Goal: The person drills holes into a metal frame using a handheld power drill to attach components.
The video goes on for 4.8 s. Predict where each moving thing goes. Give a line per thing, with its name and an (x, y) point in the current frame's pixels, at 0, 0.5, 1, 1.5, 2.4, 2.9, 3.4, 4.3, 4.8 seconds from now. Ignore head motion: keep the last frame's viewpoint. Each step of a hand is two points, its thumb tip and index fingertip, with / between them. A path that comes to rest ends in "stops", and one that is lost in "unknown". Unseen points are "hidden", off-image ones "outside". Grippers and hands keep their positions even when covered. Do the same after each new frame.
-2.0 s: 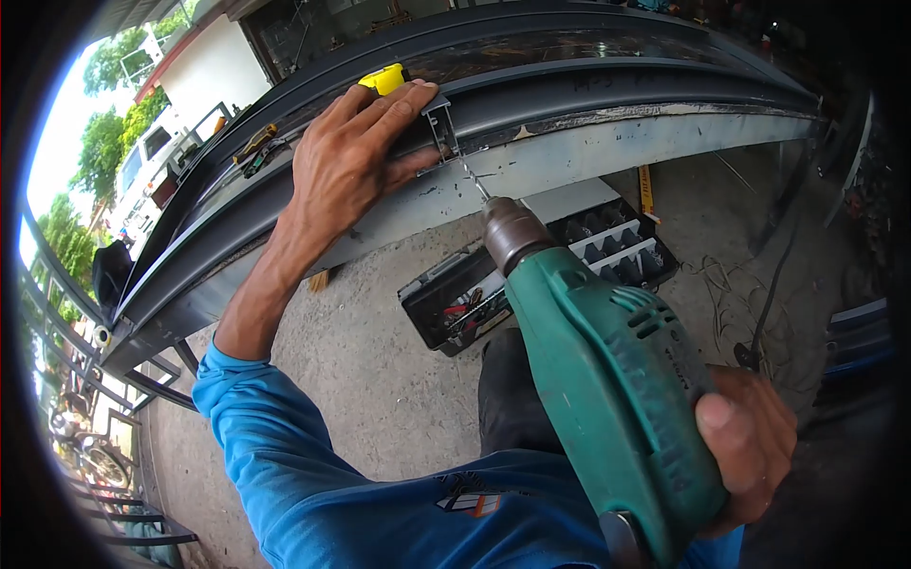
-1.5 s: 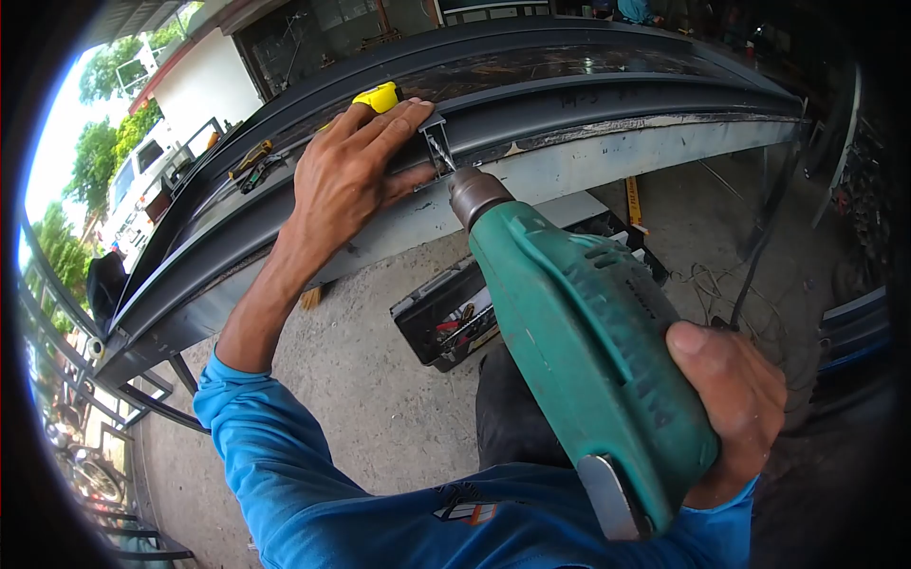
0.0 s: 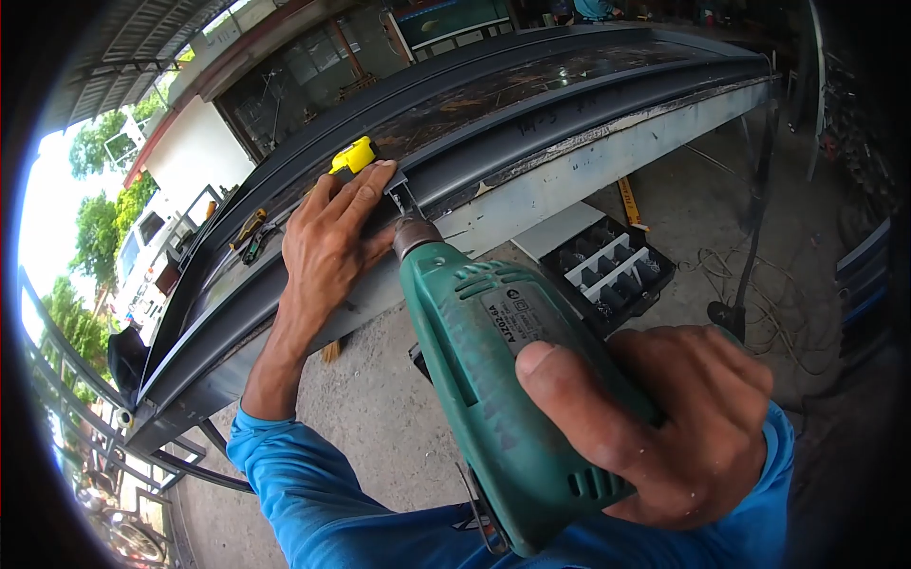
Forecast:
green power drill with silver belt clip: (505, 370) (488, 348) (507, 307) (500, 300) (474, 324) (623, 360) (544, 306) (530, 302) (507, 316)
small grey metal bracket: (401, 195) (399, 191) (395, 194) (393, 190) (400, 187) (343, 169) hidden hidden hidden
left hand: (393, 237)/(389, 161) (394, 239)/(388, 159) (381, 227)/(384, 161) (381, 217)/(382, 161) (395, 235)/(386, 162) (348, 198)/(313, 160) (372, 213)/(323, 183) (396, 223)/(331, 197) (396, 223)/(334, 203)
right hand: (523, 428)/(525, 354) (518, 400)/(508, 316) (532, 359)/(488, 280) (573, 370)/(490, 301) (519, 378)/(489, 286) (650, 426)/(702, 322) (610, 339)/(595, 251) (582, 345)/(585, 237) (540, 373)/(544, 254)

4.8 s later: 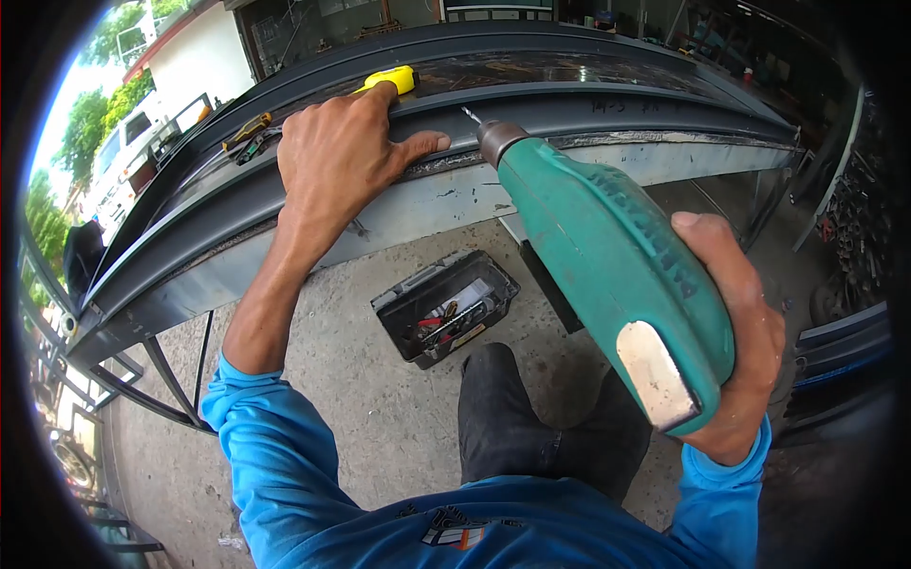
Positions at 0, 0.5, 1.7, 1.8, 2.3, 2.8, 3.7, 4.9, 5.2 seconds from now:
green power drill with silver belt clip: (615, 270) (582, 272) (612, 227) (624, 291) (618, 283) (629, 284) (619, 286) (557, 302) (559, 311)
left hand: (448, 151)/(378, 112) (439, 145)/(383, 113) (442, 141)/(383, 110) (443, 143)/(384, 110) (445, 149)/(383, 106) (444, 150)/(372, 108) (438, 151)/(375, 107) (445, 150)/(385, 100) (444, 150)/(390, 92)
right hand: (621, 339)/(685, 217) (596, 352)/(657, 224) (637, 318)/(686, 178) (629, 364)/(700, 245) (616, 363)/(688, 267) (627, 350)/(696, 256) (628, 349)/(688, 254) (583, 359)/(609, 266) (584, 374)/(610, 290)

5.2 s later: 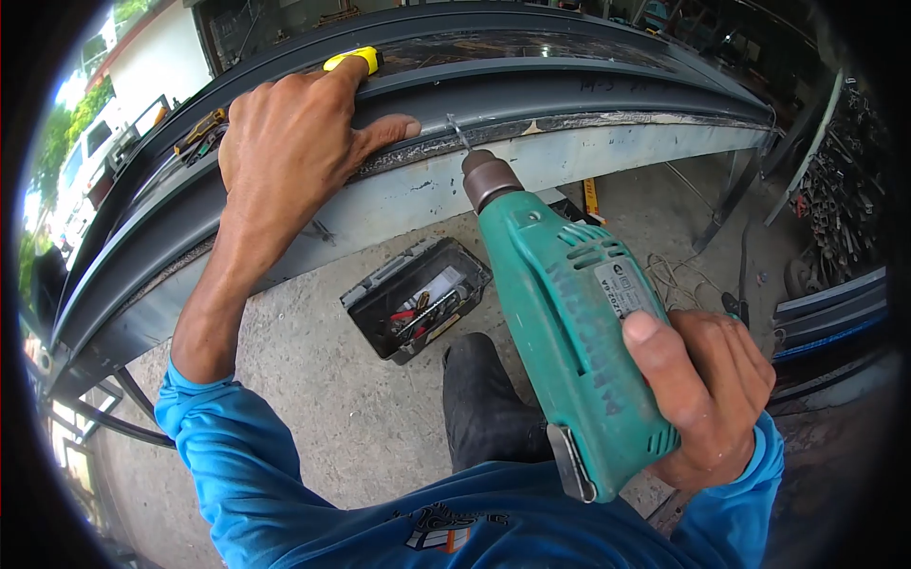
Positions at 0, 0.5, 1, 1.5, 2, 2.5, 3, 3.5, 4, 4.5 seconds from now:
green power drill with silver belt clip: (572, 327) (572, 327) (586, 329) (597, 320) (587, 281) (652, 308) (657, 301) (835, 155) hidden hidden
left hand: (418, 136)/(353, 72) (419, 136)/(348, 83) (423, 138)/(346, 83) (424, 132)/(348, 79) (421, 137)/(336, 103) (416, 136)/(338, 97) (408, 125)/(335, 101) (378, 133)/(329, 125) (508, 158)/(469, 105) (810, 41)/(817, 82)
right hand: (598, 390)/(641, 308) (596, 387)/(643, 311) (601, 385)/(653, 306) (602, 379)/(660, 299) (609, 333)/(658, 245) (657, 365)/(723, 273) (677, 374)/(726, 291) (850, 213)/(861, 149) unknown

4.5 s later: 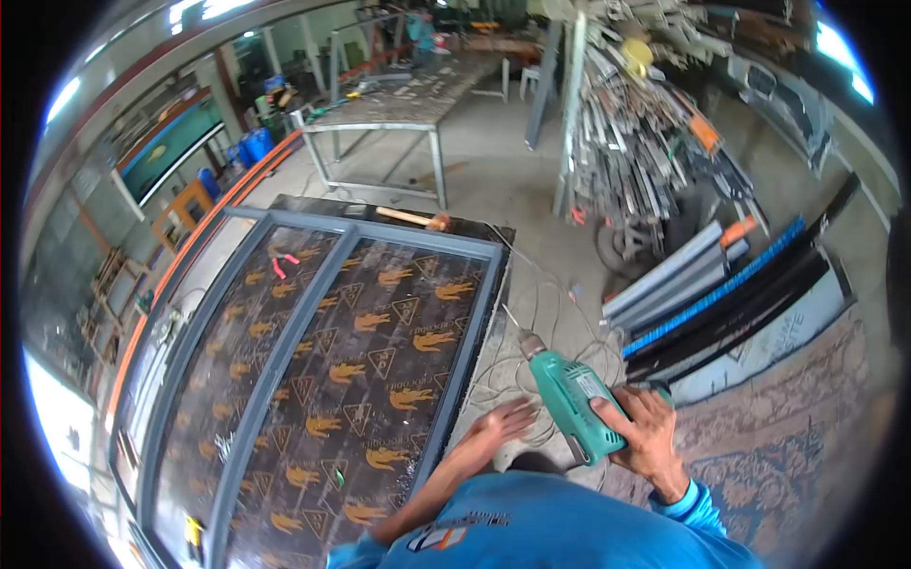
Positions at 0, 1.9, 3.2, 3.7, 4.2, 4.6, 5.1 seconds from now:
green power drill with silver belt clip: (574, 403) (460, 130) (382, 95) (394, 101) hidden hidden hidden
dark green power drill with black side knob: hidden (317, 113) (317, 113) (317, 113) (318, 118) (314, 127) (309, 143)
left hand: (495, 417)/(520, 402) (462, 123)/(461, 129) (417, 179)/(425, 183) (324, 147)/(324, 156) (358, 154)/(360, 161) (397, 137)/(401, 141) (401, 158)/(404, 163)
right hand: (609, 445)/(591, 404) (511, 150)/(512, 147) (379, 102)/(382, 102) (389, 107)/(393, 105) (305, 128)/(315, 130) (306, 135)/(306, 137) (324, 145)/(309, 145)

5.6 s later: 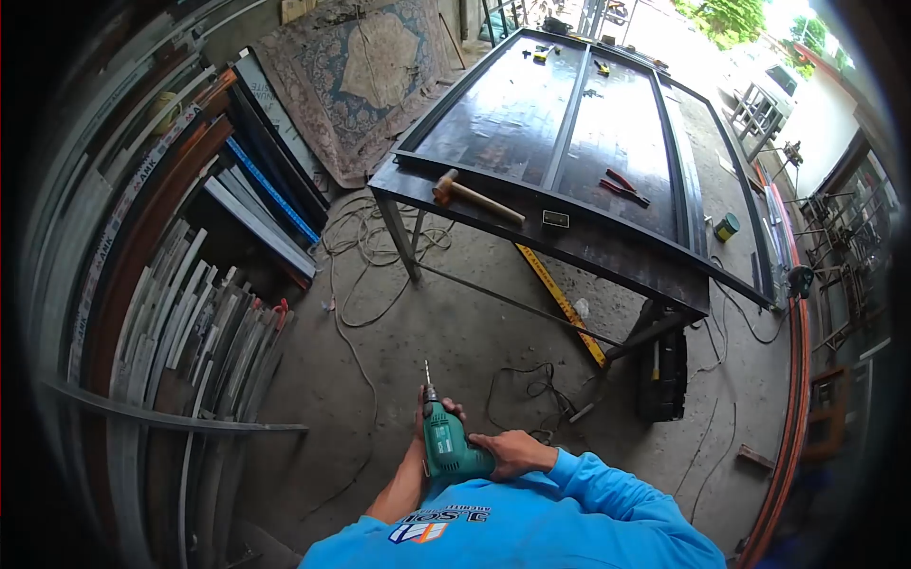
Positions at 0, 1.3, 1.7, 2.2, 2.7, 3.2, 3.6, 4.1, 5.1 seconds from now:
dark green power drill with black side knob: (447, 441) (378, 149) (376, 125) (397, 69) (440, 27) (483, 22) (461, 22) (462, 27) (470, 49)
left hand: (415, 387)/(450, 400) (410, 140)/(399, 150) (402, 134)/(393, 134) (421, 76)/(412, 78) (455, 34)/(452, 37) (498, 36)/(494, 37) (464, 34)/(462, 35) (486, 40)/(491, 43) (506, 53)/(512, 53)
right hand: (489, 475)/(473, 435) (382, 196)/(392, 160) (368, 145)/(384, 134) (386, 87)/(405, 77) (437, 42)/(448, 34) (470, 30)/(485, 28) (449, 30)/(456, 28) (455, 37)/(463, 34) (473, 56)/(474, 51)

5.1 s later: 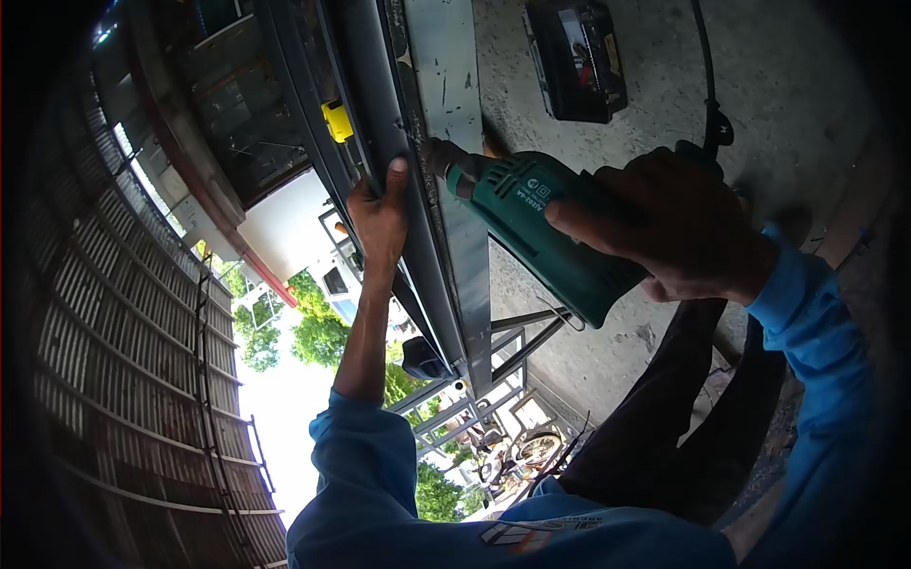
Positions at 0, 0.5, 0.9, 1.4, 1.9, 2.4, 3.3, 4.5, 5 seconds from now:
dark green power drill with black side knob: (548, 228) (543, 196) (554, 167) (550, 186) (528, 155) (524, 171) (509, 193) (542, 147) (505, 170)
left hand: (399, 160)/(402, 180) (402, 164)/(403, 178) (434, 178)/(408, 184) (428, 198)/(393, 202) (438, 183)/(412, 188) (440, 181)/(415, 181) (436, 178)/(411, 180) (435, 180)/(411, 182) (434, 178)/(405, 185)
right hand: (612, 262)/(552, 223) (600, 251)/(565, 146) (609, 220)/(577, 113) (615, 244)/(563, 135) (580, 195)/(544, 114) (582, 220)/(546, 135) (558, 240)/(529, 155) (590, 198)/(566, 101) (562, 253)/(540, 131)

